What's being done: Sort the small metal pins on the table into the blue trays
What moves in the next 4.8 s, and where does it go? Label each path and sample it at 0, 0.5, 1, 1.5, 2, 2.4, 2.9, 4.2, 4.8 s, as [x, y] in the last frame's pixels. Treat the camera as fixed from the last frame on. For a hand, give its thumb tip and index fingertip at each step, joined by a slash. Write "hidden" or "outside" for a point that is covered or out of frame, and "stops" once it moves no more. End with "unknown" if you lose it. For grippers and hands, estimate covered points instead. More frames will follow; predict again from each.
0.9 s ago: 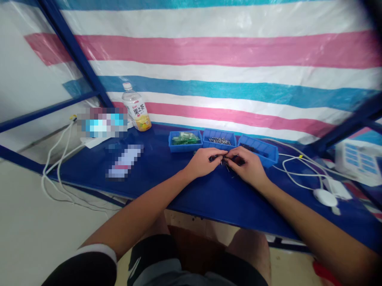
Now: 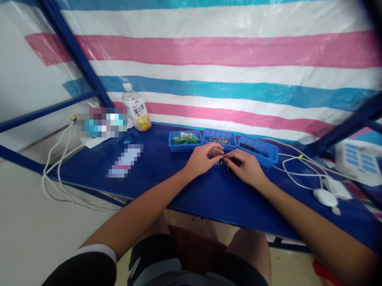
bunch of small black pins: [235, 160] [243, 155] [230, 162] [232, 161] [230, 162] [229, 161] [236, 159] stops
left hand: [220, 157]/[224, 150] [220, 153]/[220, 139] [218, 151]/[219, 139] [218, 151]/[220, 142] [218, 152]/[221, 144] [219, 152]/[222, 144] [218, 152]/[222, 145] [222, 158]/[228, 147] [221, 158]/[228, 155]
right hand: [226, 160]/[223, 159] [243, 144]/[239, 147] [224, 163]/[217, 160] [226, 162]/[223, 161] [227, 163]/[220, 161] [227, 161]/[221, 161] [231, 157]/[226, 158] [228, 162]/[228, 155] [227, 160]/[227, 159]

